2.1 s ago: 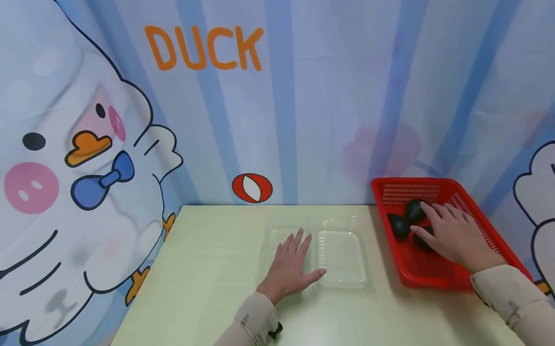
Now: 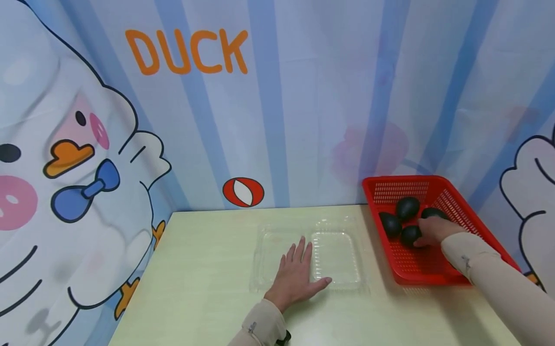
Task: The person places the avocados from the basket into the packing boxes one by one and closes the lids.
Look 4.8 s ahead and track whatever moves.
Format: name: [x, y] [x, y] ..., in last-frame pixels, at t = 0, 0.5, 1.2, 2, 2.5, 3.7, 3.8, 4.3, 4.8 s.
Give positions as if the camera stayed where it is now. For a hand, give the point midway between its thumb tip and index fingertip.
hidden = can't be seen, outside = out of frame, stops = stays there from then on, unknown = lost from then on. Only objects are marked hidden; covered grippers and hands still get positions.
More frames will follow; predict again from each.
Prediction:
dark avocado: [413, 235] [409, 239] [421, 235] [394, 212] [352, 226] [324, 264] stops
right hand: [405, 233] [394, 234] [402, 229] [378, 208] [340, 220] [316, 250] [317, 249] stops

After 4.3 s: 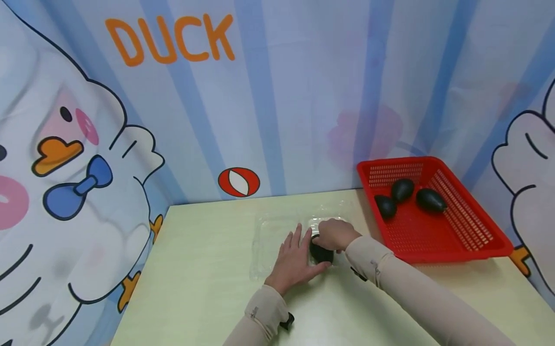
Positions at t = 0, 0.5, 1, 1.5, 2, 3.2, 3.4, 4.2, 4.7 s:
dark avocado: [385, 207] [385, 207] [385, 207] [385, 207] hidden [386, 211] [385, 212] [388, 213] [399, 200]
right hand: [315, 237] [318, 237] [319, 238] [329, 227] [353, 191] [368, 205] [369, 207] [371, 206] [380, 194]

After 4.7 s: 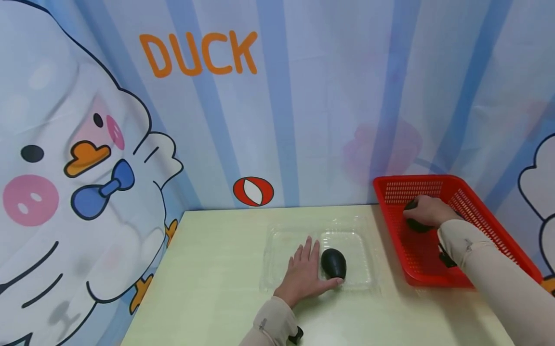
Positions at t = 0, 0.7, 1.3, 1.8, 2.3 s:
dark avocado: [418, 217] [387, 198] [350, 214] [340, 227] [335, 235]
right hand: [397, 210] [371, 192] [337, 207] [327, 219] [324, 226]

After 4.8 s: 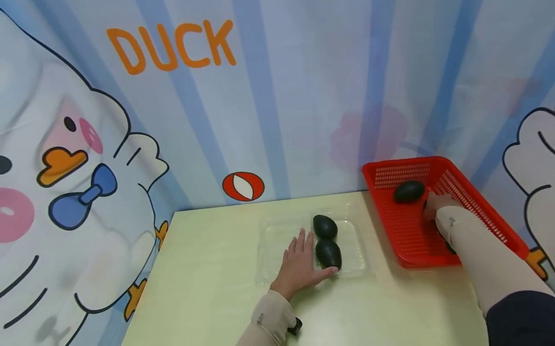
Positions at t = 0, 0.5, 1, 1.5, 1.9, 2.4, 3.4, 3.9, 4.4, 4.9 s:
dark avocado: [434, 205] [431, 208] [421, 191] [394, 191] [363, 211] [348, 235] [351, 254] [352, 249] stops

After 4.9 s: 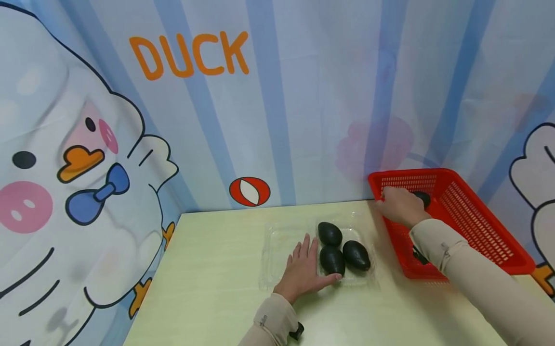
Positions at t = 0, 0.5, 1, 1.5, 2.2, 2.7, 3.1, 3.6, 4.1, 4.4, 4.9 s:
dark avocado: [419, 200] [413, 202] [409, 203] [411, 206] [408, 215] [409, 212] [403, 196] [369, 200] [356, 218] [355, 223] [351, 231]
right hand: [374, 203] [388, 195] [394, 198] [400, 200] [397, 218] [391, 209] [383, 196] [356, 198] [342, 215] [341, 221] [341, 221]

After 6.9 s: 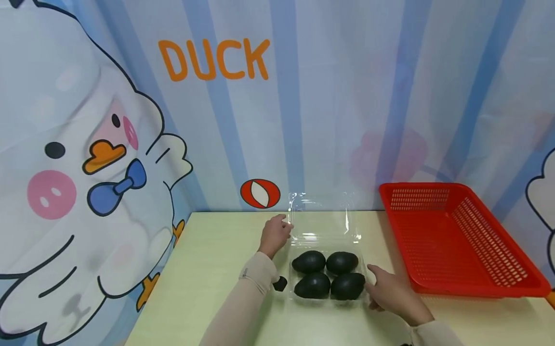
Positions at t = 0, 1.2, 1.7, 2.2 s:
left hand: [287, 217] [286, 255] [282, 268] [289, 284]
right hand: [359, 268] [362, 269] [360, 279] [361, 278]

